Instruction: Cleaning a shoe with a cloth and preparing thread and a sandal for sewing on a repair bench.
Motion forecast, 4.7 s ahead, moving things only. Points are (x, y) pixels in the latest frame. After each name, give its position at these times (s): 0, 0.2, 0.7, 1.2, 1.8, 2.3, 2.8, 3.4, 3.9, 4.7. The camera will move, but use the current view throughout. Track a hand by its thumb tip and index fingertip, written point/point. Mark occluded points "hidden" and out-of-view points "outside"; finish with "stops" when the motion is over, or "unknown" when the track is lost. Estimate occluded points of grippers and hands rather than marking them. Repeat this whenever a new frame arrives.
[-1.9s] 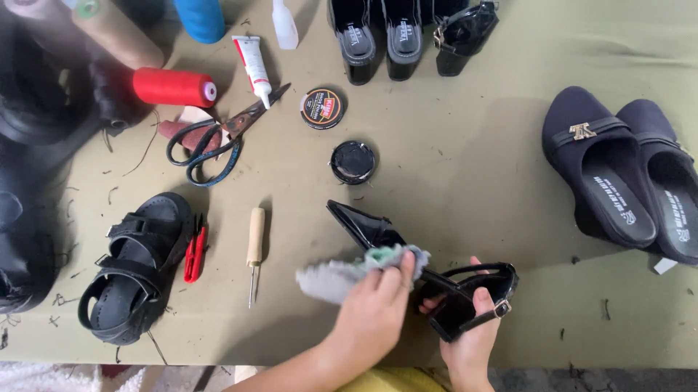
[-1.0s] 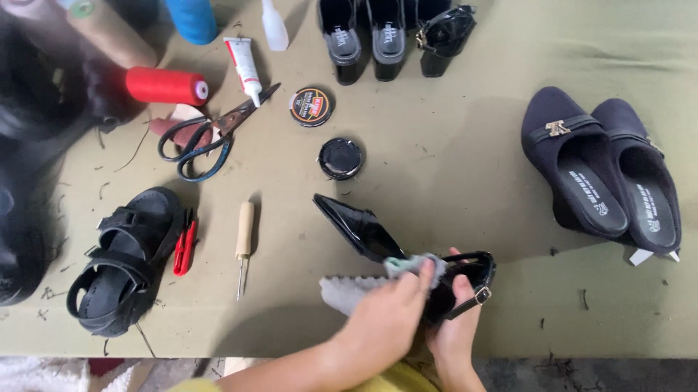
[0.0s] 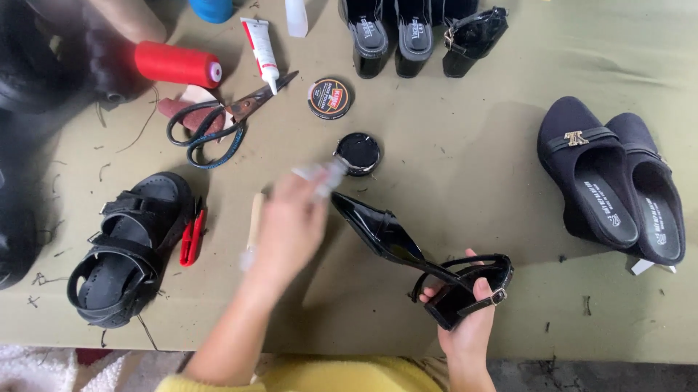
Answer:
black patent ankle-strap heeled shoe: (423, 265) (424, 268) (435, 251) (430, 243) (452, 261) (477, 262) (455, 247) (535, 270) (507, 246) (440, 266)
grey-green cleaning cloth: (322, 176) (354, 204) (311, 212) (439, 276) (415, 282) (428, 269) (428, 271) (456, 299) (456, 258) (396, 217)
left hand: (318, 198)/(329, 176) (357, 233)/(368, 204) (307, 204)/(321, 206) (416, 306)/(454, 271) (415, 276)/(442, 253) (442, 324)/(465, 304) (465, 326)/(494, 286) (439, 327)/(449, 319) (428, 285)/(446, 247) (398, 219)/(407, 196)
right hand: (481, 276)/(467, 252) (483, 280)/(469, 253) (461, 315)/(511, 272) (448, 323)/(501, 265) (490, 288)/(507, 240) (467, 319)/(509, 235) (437, 347)/(492, 250) (548, 332)/(601, 271) (496, 288)/(546, 243) (438, 345)/(456, 307)

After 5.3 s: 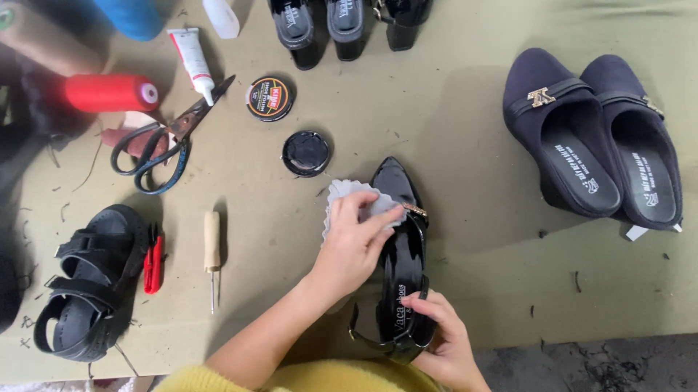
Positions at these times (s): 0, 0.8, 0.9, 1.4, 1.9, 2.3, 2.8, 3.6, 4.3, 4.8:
black patent ankle-strap heeled shoe: (404, 261) (398, 304) (400, 287) (413, 257) (565, 141) outside outside outside outside outside
grey-green cleaning cloth: (360, 201) (382, 227) (410, 265) (312, 311) (319, 298) (321, 292) (332, 260) (339, 245) (333, 250) (331, 257)
left hand: (384, 226)/(398, 209) (446, 268)/(456, 273) (422, 241)/(436, 245) (332, 251)/(352, 265) (342, 236)/(362, 255) (339, 240)/(361, 255) (345, 233)/(361, 250) (346, 228)/(360, 245) stops
right hand: (400, 345)/(409, 305) (403, 343)/(414, 304) (405, 343)/(416, 304) (403, 353)/(462, 280) (548, 246)/(621, 204) (507, 32)/outside (467, 6)/outside outside outside (451, 2)/outside

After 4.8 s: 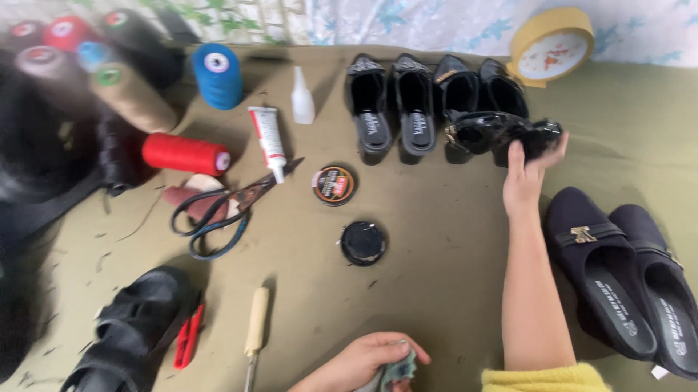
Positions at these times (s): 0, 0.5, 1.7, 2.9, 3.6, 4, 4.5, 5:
grey-green cleaning cloth: (395, 372) outside outside outside outside outside outside outside
black strapped sandal: (133, 330) (133, 330) (135, 346) (398, 353) stops
left hand: (411, 345)/(425, 362) (411, 362)/(424, 369) outside outside outside outside outside outside
right hand: (517, 145)/(568, 135) (466, 226)/(498, 210) (497, 291)/(494, 280) (453, 343)/(449, 324) (441, 327)/(435, 306) (439, 323)/(435, 303) (437, 319)/(433, 300) (433, 316)/(429, 300)

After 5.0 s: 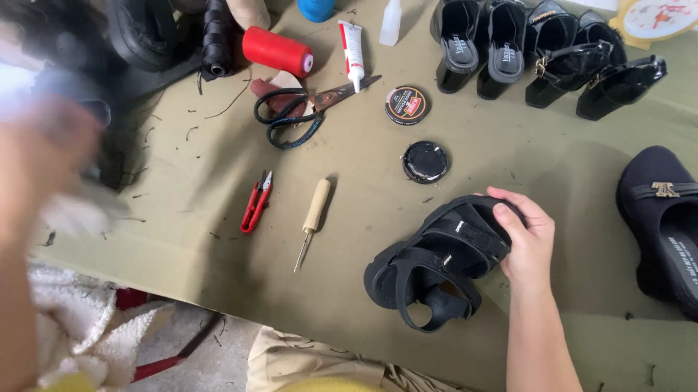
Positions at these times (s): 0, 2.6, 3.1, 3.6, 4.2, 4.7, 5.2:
grey-green cleaning cloth: (76, 207) hidden hidden (49, 91) (206, 283) (297, 194) (245, 183)
red thread snips: (256, 204) (256, 204) (256, 204) (256, 204) (258, 191) (334, 113) (353, 113)

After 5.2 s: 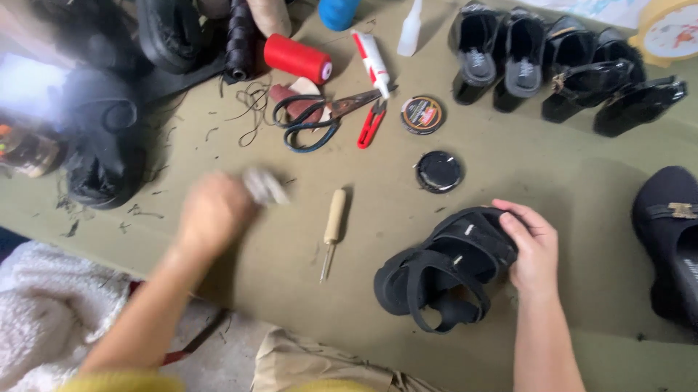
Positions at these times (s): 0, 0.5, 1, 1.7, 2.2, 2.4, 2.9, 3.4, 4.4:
grey-green cleaning cloth: (262, 187) (301, 194) (259, 294) (226, 169) (177, 144) (114, 209) (133, 166) stops
black strapped sandal: (447, 267) (445, 267) (448, 268) (453, 268) (448, 265) (444, 264) (429, 266) (429, 259) (438, 240)
black thread spool: (240, 44) (240, 44) (240, 44) (240, 44) (240, 44) (240, 44) (240, 31) (198, 5) (362, 239)
left hand: (238, 195)/(231, 189) (285, 212)/(296, 201) (234, 308)/(250, 295) (219, 200)/(220, 198) (188, 183)/(194, 168) (190, 171)/(168, 136) (249, 61)/(223, 30) (180, 15)/(186, 17) (297, 246)/(340, 186)
right hand: (501, 214)/(500, 202) (499, 218)/(496, 206) (501, 218)/(497, 206) (499, 216)/(496, 203) (498, 212)/(494, 201) (497, 212)/(494, 201) (487, 209)/(479, 197) (491, 203)/(482, 191) (364, 284)/(360, 165)

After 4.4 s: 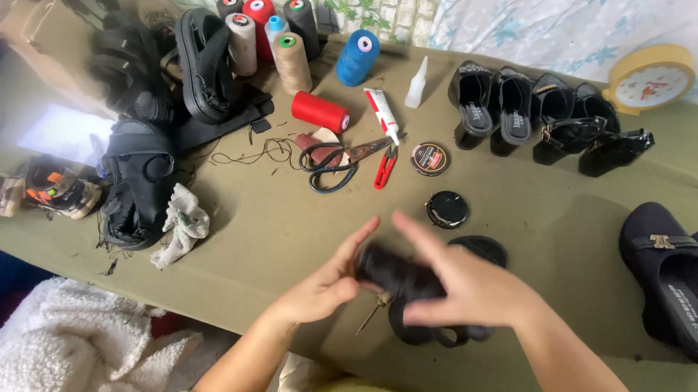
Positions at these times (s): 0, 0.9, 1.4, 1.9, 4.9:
black thread spool: (398, 275) (684, 317) outside outside outside
left hand: (358, 285)/(381, 231) (203, 216)/(213, 228) (143, 213)/(136, 214) (396, 269)/(402, 294) (452, 154)/(460, 52)
right hand: (409, 315)/(398, 214) outside/(657, 255) unknown

